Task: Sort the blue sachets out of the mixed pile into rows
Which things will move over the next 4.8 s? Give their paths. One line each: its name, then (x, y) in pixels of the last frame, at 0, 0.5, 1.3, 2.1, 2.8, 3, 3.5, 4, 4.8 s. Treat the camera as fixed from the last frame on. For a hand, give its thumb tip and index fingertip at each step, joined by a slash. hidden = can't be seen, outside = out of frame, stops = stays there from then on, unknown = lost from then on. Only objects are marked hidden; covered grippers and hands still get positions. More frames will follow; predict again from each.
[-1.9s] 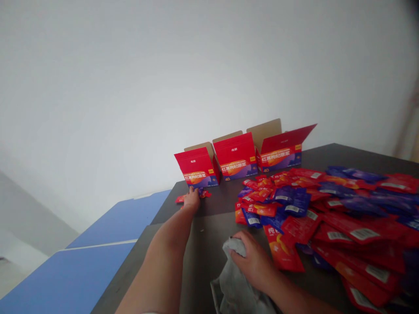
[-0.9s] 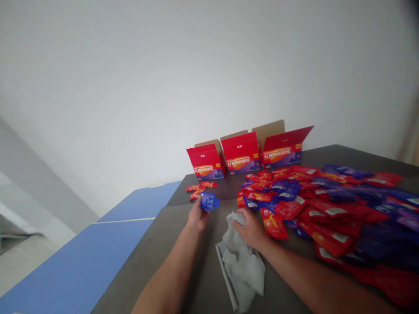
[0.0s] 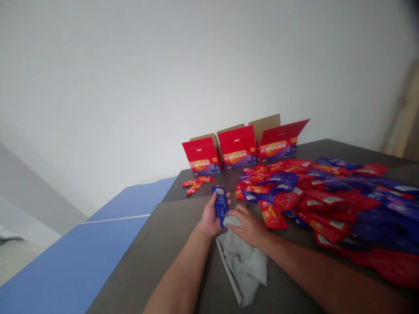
grey cloth: (242, 263) (243, 249) (241, 265) (241, 262) (242, 247) (242, 253) (244, 250) (241, 258) (243, 256)
blue sachet: (221, 203) (228, 213) (228, 206) (226, 209) (218, 207) (217, 205) (228, 215) (221, 210) (217, 209)
left hand: (217, 194)/(229, 195) (233, 206)/(237, 198) (224, 197)/(237, 203) (226, 199)/(235, 208) (218, 196)/(223, 195) (218, 197)/(221, 195) (234, 205)/(237, 198) (219, 195)/(225, 194) (231, 201)/(248, 210)
right hand: (231, 225)/(227, 217) (237, 208)/(239, 203) (231, 226)/(229, 217) (232, 220)/(233, 213) (242, 201)/(245, 199) (234, 213)/(236, 206) (237, 210)/(238, 205) (232, 221)/(231, 213) (236, 210)/(239, 205)

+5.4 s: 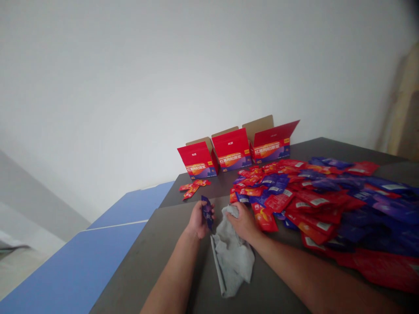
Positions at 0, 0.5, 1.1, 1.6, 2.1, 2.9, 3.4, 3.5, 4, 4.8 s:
grey cloth: (232, 253) (231, 254) (233, 255) (233, 252) (232, 250) (233, 260) (237, 245) (237, 244) (233, 263) (234, 258)
red sachet: (191, 191) (191, 191) (191, 191) (191, 191) (200, 195) (224, 206) (220, 222) (218, 217) (227, 206) (212, 211)
left hand: (207, 203)/(211, 203) (243, 199)/(251, 194) (240, 187)/(236, 189) (197, 192)/(194, 189) unknown
right hand: (228, 213)/(229, 208) (226, 215)/(226, 208) (227, 216)/(228, 211) (227, 218)/(228, 213) (227, 218)/(227, 213) (225, 224)/(221, 216) (236, 203)/(240, 200) (235, 205)/(238, 201) (226, 219)/(226, 213) (226, 218)/(227, 212)

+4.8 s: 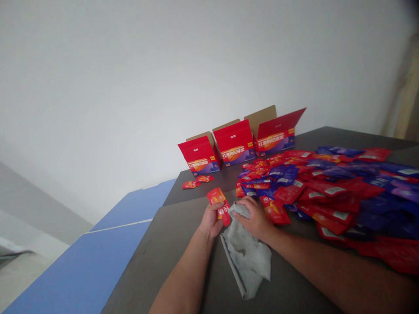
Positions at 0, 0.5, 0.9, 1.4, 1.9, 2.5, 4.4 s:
grey cloth: (246, 253) (248, 250) (249, 241) (246, 255) (247, 250) (246, 245) (242, 242)
red sachet: (219, 206) (230, 213) (227, 218) (232, 202) (235, 203) (238, 204) hidden
left hand: (226, 205)/(226, 200) (233, 203)/(234, 195) (229, 204)/(236, 202) (231, 200)/(245, 206) unknown
right hand: (235, 213)/(235, 206) (237, 212)/(235, 206) (242, 200)/(245, 196) (235, 215)/(234, 208) (238, 208)/(240, 202) (242, 198)/(244, 196) (236, 210)/(236, 207)

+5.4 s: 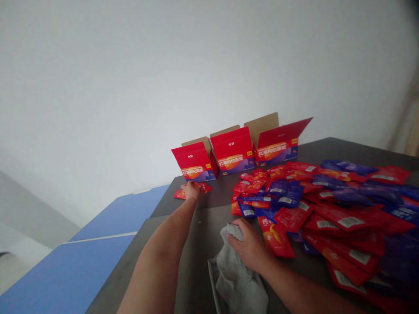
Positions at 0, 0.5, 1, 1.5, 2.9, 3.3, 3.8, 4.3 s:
grey cloth: (236, 277) (238, 289) (242, 306) (244, 312) (242, 311) (243, 292) (240, 312) (243, 279)
red sachet: (202, 188) (204, 224) (204, 230) (208, 233) (221, 238) (219, 259) (222, 231) (216, 242)
left hand: (200, 187)/(194, 182) (191, 218)/(191, 214) (206, 222)/(205, 214) (213, 228)/(207, 211) (219, 229)/(239, 244) (222, 233)/(230, 253) (220, 228)/(231, 229) (218, 232)/(226, 227)
right hand: (229, 234)/(230, 229) (229, 231)/(231, 225) (224, 248)/(224, 241) (226, 262)/(219, 253) (225, 255)/(222, 246) (235, 226)/(240, 223) (222, 265)/(220, 254) (240, 219)/(245, 218)

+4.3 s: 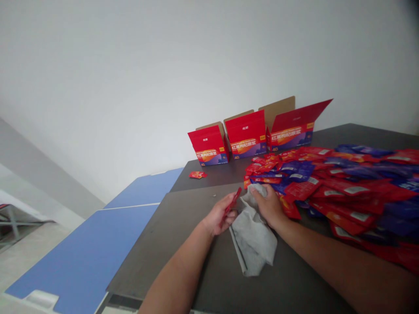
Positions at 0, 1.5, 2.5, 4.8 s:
grey cloth: (253, 234) (250, 243) (252, 256) (248, 235)
left hand: (233, 197)/(240, 195) (223, 191)/(232, 187) (229, 192)/(244, 197) unknown
right hand: (252, 189)/(256, 189) (241, 209)/(239, 201) (237, 224)/(232, 215) (241, 206)/(241, 202)

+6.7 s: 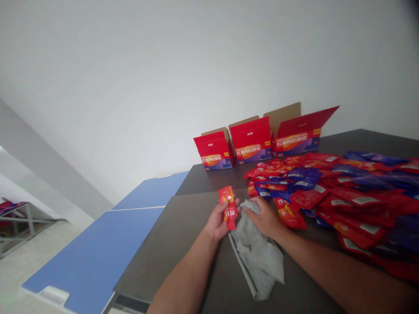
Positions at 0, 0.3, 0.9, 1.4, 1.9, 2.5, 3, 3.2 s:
grey cloth: (257, 252) (257, 252) (258, 252) (258, 244) (258, 263) (257, 249) (258, 253) (261, 245)
red sachet: (228, 208) (226, 207) (235, 213) (236, 217) (234, 207) (233, 212) (241, 205) (237, 216)
left hand: (229, 202)/(233, 196) (229, 199)/(234, 195) (242, 207)/(245, 204) (240, 207)/(246, 206) (231, 197)/(247, 210) (231, 197)/(241, 212) (243, 202)/(254, 210) (240, 202)/(249, 217)
right hand: (247, 207)/(248, 204) (245, 213)/(245, 207) (247, 212)/(246, 208) (254, 199)/(258, 196) (241, 224)/(237, 216) (248, 205)/(251, 201) (248, 203)/(251, 200) (253, 198)/(256, 196)

